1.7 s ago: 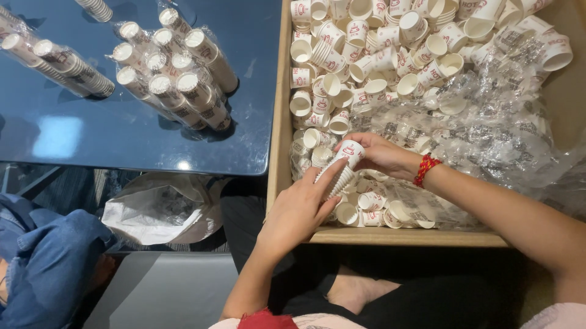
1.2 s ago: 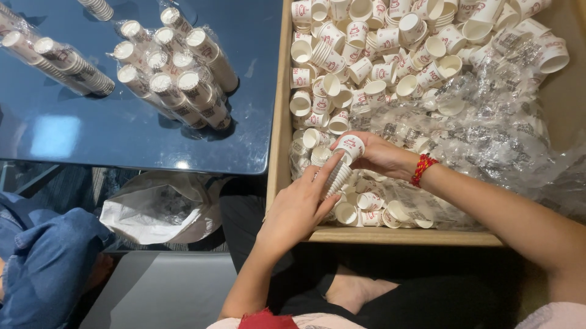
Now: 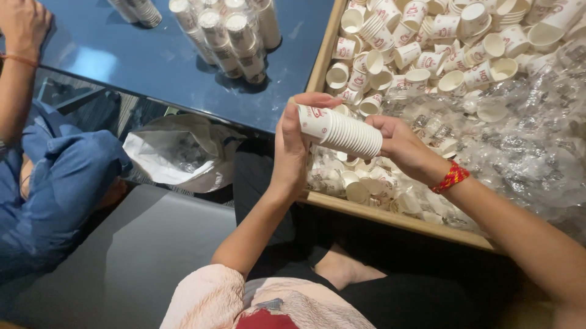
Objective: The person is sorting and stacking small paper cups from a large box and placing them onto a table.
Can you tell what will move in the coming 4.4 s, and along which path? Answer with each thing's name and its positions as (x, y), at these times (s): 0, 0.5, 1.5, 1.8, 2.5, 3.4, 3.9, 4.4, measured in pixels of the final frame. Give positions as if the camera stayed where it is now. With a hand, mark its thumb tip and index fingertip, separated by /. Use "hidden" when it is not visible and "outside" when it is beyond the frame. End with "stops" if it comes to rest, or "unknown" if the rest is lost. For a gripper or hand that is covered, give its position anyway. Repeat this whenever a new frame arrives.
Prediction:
stack of white paper cups: (341, 132) (255, 109) (254, 88) stops
single white paper cup: hidden hidden hidden hidden (362, 123) (248, 69) (250, 70) (260, 72)
left hand: (292, 106)/(329, 98) (211, 96)/(261, 85) (248, 117)/(236, 104) (349, 175)/(350, 157) (340, 160)/(313, 108) (270, 81)/(243, 64) (274, 85)/(249, 67) (250, 129)/(241, 113)
right hand: (363, 139)/(356, 135) (336, 176)/(324, 158) (366, 164)/(363, 153) (364, 161)/(355, 151) (383, 111)/(372, 122) (353, 164)/(340, 163) (353, 162)/(341, 161) (352, 161)/(346, 163)

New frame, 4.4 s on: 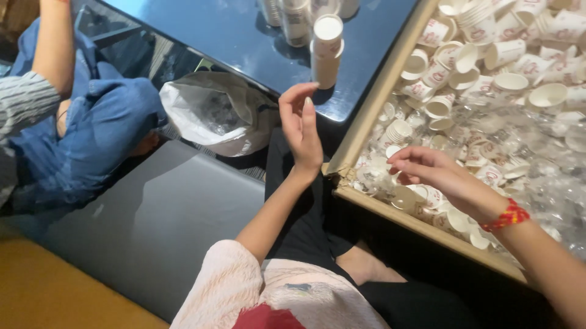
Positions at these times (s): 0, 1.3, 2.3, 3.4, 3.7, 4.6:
stack of white paper cups: (325, 61) (325, 61) (325, 61) (325, 61) (325, 61) (420, 108)
clear plastic sleeve: hidden (548, 114) (450, 85) (351, 52) (337, 40) (431, 144)
left hand: (306, 104)/(299, 85) (431, 171)/(439, 107) (346, 108)/(348, 106) (316, 47)/(314, 50) (312, 69)/(309, 71) (380, 63)/(382, 56)
right hand: (402, 161)/(392, 161) outside (372, 102)/(360, 113) (357, 47)/(348, 48) (349, 63)/(351, 69) (440, 61)/(435, 67)

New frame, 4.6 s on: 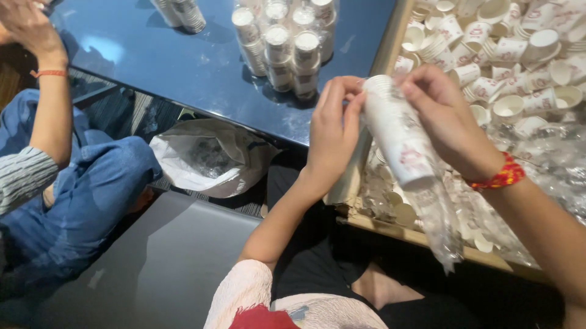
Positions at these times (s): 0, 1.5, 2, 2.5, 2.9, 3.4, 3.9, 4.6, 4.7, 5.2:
stack of white paper cups: (398, 131) (480, 137) (475, 149) (457, 104) (455, 107) (451, 112) (451, 127) (270, 93) (266, 84) (235, 60)
clear plastic sleeve: (412, 160) (484, 131) (474, 149) (456, 101) (455, 108) (451, 112) (451, 127) (270, 93) (266, 84) (235, 60)
left hand: (356, 94)/(356, 87) (462, 171)/(467, 91) (469, 166)/(480, 111) (455, 111)/(438, 94) (460, 112)/(455, 69) (448, 112)/(449, 87) (445, 152)/(450, 96) (290, 107)/(261, 95) (282, 99)/(252, 85) (254, 84)/(205, 68)
right hand: (406, 86)/(401, 91) (526, 125)/(533, 126) (496, 132)/(504, 120) (439, 138)/(468, 102) (433, 145)/(453, 111) (433, 145)/(455, 111) (439, 140)/(470, 112) (462, 128)/(456, 105) (462, 129)/(456, 106) (448, 136)/(447, 114)

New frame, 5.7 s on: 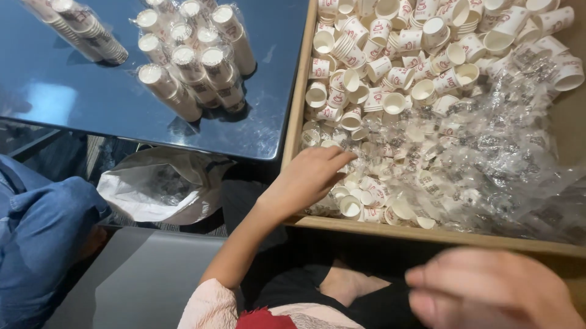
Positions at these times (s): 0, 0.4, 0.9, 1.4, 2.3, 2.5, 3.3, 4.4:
left hand: (343, 179)/(352, 157) (337, 190)/(343, 172) (340, 189)/(343, 167) (342, 182)/(347, 156) (341, 181)/(350, 155) (341, 181)/(348, 155) (345, 181)/(350, 155) (349, 178)/(352, 146)
right hand: (423, 310)/(425, 289) (383, 223)/(381, 207) (372, 188)/(363, 171) (390, 162)/(384, 156) (396, 155)/(397, 149) (396, 144)/(389, 126) (412, 137)/(411, 138) (372, 119)/(378, 107)

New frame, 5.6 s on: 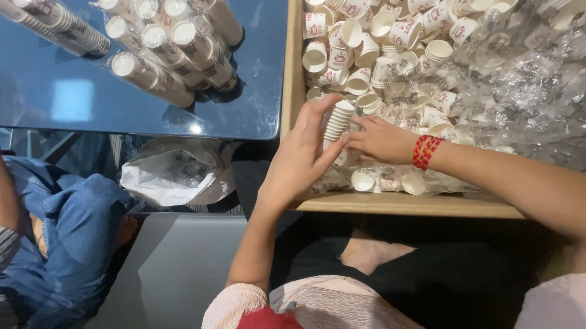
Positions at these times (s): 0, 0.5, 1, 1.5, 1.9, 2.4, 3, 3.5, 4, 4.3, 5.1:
stack of white paper cups: (338, 123) (339, 122) (342, 125) (350, 110) (350, 121) (351, 134) (348, 139) (347, 127) (349, 132) stops
left hand: (344, 140)/(336, 94) (344, 148)/(347, 103) (345, 150)/(348, 104) (347, 149)/(332, 84) (347, 154)/(357, 93) (339, 167)/(361, 108) (341, 165)/(351, 115) (341, 160)/(342, 89) (339, 163)/(357, 108) stops
right hand: (357, 159)/(346, 141) (404, 97)/(404, 93) (356, 140)/(356, 124) (366, 97)/(360, 71) (366, 93)/(345, 82) (377, 136)/(359, 118) (368, 128)/(363, 125) (351, 112)/(343, 97) (395, 126)/(387, 111) (388, 113)/(385, 107) (391, 93)/(388, 93)

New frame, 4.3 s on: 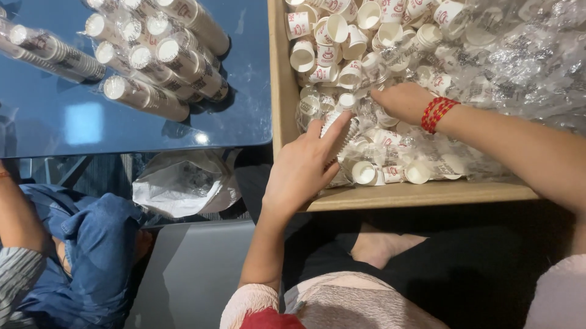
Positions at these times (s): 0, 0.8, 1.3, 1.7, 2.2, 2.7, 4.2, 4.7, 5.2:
stack of white paper cups: (341, 131) (340, 134) (347, 124) (326, 126) (282, 127) (183, 110) (210, 95) stops
left hand: (337, 164)/(347, 109) (337, 167)/(347, 109) (335, 165)/(341, 101) (334, 153)/(310, 93) (252, 144)/(268, 85) (175, 99)/(173, 90) (339, 157)/(334, 131) (343, 160)/(337, 140) (343, 158)/(335, 116)
right hand: (386, 104)/(382, 98) (386, 84)/(383, 83) (351, 105)/(345, 101) (340, 98)/(331, 97) (325, 134)/(314, 125) (316, 145)/(305, 133) (399, 111)/(369, 94) (406, 103)/(391, 88) (383, 67)/(378, 61)

